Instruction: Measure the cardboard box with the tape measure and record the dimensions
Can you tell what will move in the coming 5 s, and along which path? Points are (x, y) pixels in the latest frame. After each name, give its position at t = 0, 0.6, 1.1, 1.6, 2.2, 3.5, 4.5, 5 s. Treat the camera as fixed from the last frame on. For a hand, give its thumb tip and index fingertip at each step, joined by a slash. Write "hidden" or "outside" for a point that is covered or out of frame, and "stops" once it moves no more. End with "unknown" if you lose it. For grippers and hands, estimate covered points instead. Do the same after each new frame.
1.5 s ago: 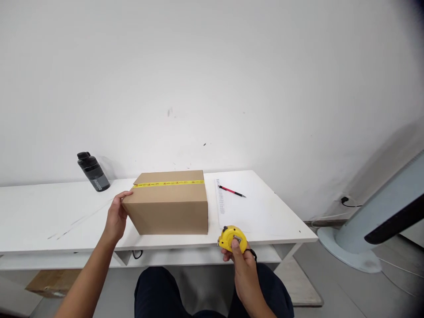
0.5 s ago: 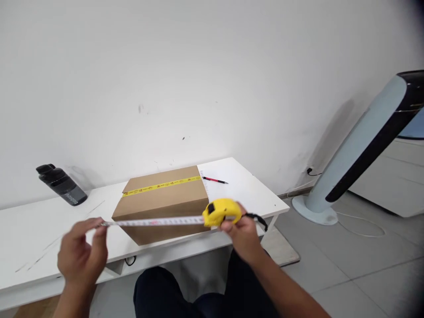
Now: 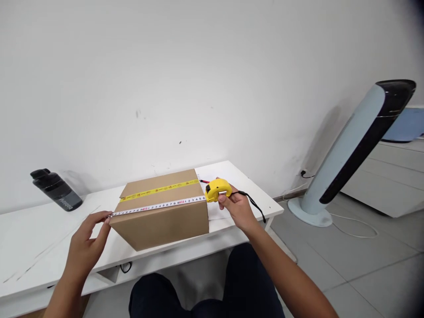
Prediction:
brown cardboard box: (162, 208) (162, 208) (162, 208) (162, 208) (162, 208) (162, 208) (168, 217) (164, 219)
yellow tape measure: (219, 190) (218, 188) (219, 188) (220, 188) (218, 188) (219, 259) (216, 192) (200, 264)
left hand: (110, 221)/(109, 215) (117, 223)/(111, 220) (116, 223)/(110, 222) (117, 224)/(110, 222) (116, 224)/(109, 223) (159, 270)/(150, 255) (155, 266)/(133, 248) (172, 293)/(181, 278)
right hand: (219, 195)/(217, 192) (217, 193)/(216, 193) (218, 192)/(217, 187) (220, 192)/(219, 192) (217, 193)/(217, 196) (221, 258)/(213, 243) (219, 188)/(218, 200) (200, 274)/(199, 269)

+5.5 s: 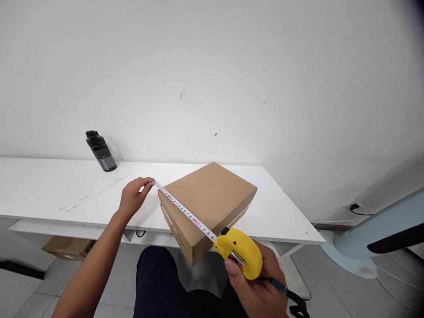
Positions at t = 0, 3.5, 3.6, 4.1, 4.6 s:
yellow tape measure: (239, 252) (288, 217) (281, 195) (204, 185) (192, 187)
left hand: (153, 182)/(154, 181) (294, 306)/(298, 288) outside/(304, 290) (194, 226)/(190, 211) (199, 231)/(198, 219)
right hand: (227, 256)/(233, 247) (289, 218)/(275, 215) (277, 198)/(268, 195) (198, 190)/(200, 186) (195, 193)/(191, 184)

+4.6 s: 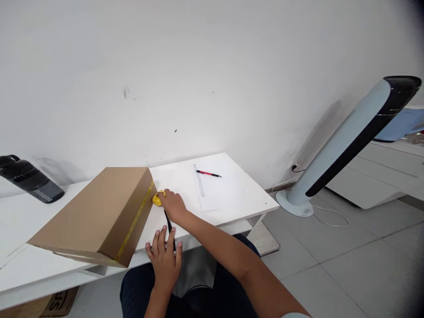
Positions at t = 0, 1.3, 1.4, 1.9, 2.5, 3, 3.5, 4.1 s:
red and black pen: (209, 173) (211, 172) (222, 193) (219, 187) stops
left hand: (177, 242)/(173, 229) (206, 204)/(204, 189) stops
right hand: (166, 203)/(159, 195) (207, 170)/(211, 171) (207, 176)/(211, 179) (200, 189)/(207, 196) (199, 191)/(206, 197) (200, 190)/(207, 197) stops

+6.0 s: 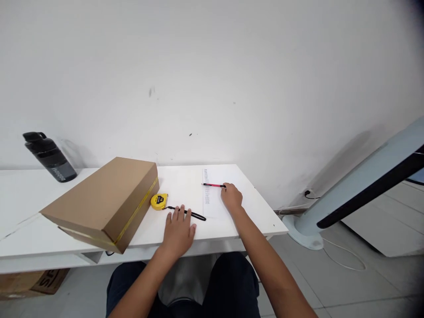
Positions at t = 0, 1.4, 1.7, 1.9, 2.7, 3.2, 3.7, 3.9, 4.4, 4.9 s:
brown cardboard box: (107, 202) (122, 199) (131, 205) stops
yellow tape measure: (158, 201) (245, 273) (228, 275) (209, 284) (173, 251) (181, 204) (181, 203) (181, 203) (199, 233) (220, 250)
left hand: (193, 225)/(190, 210) (55, 232)/(84, 219) unknown
right hand: (219, 188)/(222, 184) (251, 255)/(231, 252) (226, 289)/(220, 260) (211, 307)/(197, 279) (153, 275)/(166, 241) (172, 211)/(178, 199) (171, 211)/(175, 200) (171, 211)/(175, 201) (188, 241)/(194, 215) (216, 250)/(217, 236)

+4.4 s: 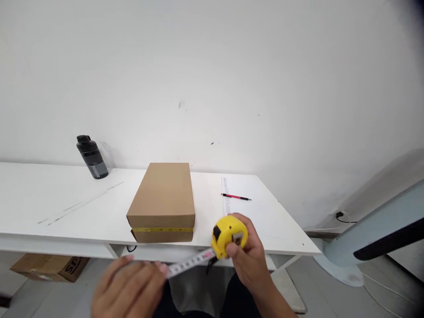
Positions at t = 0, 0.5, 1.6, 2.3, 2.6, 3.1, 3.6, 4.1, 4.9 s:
yellow tape measure: (229, 236) (248, 258) (215, 271) (265, 205) (255, 204) (257, 205) (257, 205) (262, 210) (222, 286)
left hand: (154, 273)/(165, 270) (225, 268)/(216, 241) (196, 292)/(202, 287) (136, 216)/(139, 216) (140, 226)/(150, 211) (146, 225)/(149, 211) (145, 226)/(147, 214) (149, 234)/(152, 234) (174, 288)/(164, 264)
right hand: (221, 240)/(224, 218) (245, 255)/(244, 244) (216, 281)/(218, 244) (265, 206)/(270, 193) (252, 209)/(257, 193) (254, 210)/(259, 194) (256, 211)/(260, 194) (261, 215)/(265, 198) (221, 287)/(230, 249)

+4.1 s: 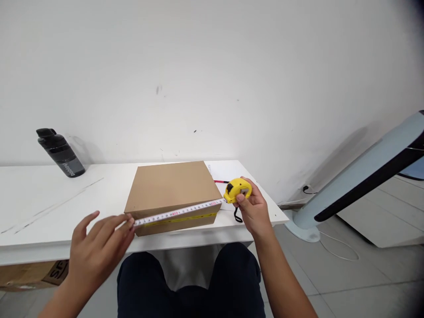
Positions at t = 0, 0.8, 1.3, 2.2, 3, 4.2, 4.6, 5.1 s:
brown cardboard box: (173, 196) (173, 196) (176, 207) (181, 195) stops
yellow tape measure: (238, 191) (206, 263) (230, 225) (205, 250) (229, 210) (222, 212) (238, 266) (247, 257)
left hand: (130, 228)/(133, 228) (162, 273)/(150, 254) (137, 278)/(122, 250) (191, 277)/(187, 258) (131, 194)/(132, 189) (144, 200)/(144, 195) (202, 280)/(206, 284) (222, 243)/(218, 219)
right hand: (237, 196)/(240, 180) (205, 264)/(213, 230) (226, 228)/(225, 199) (202, 257)/(209, 229) (224, 215)/(240, 199) (214, 220)/(233, 203) (240, 268)/(242, 245) (249, 252)/(245, 255)

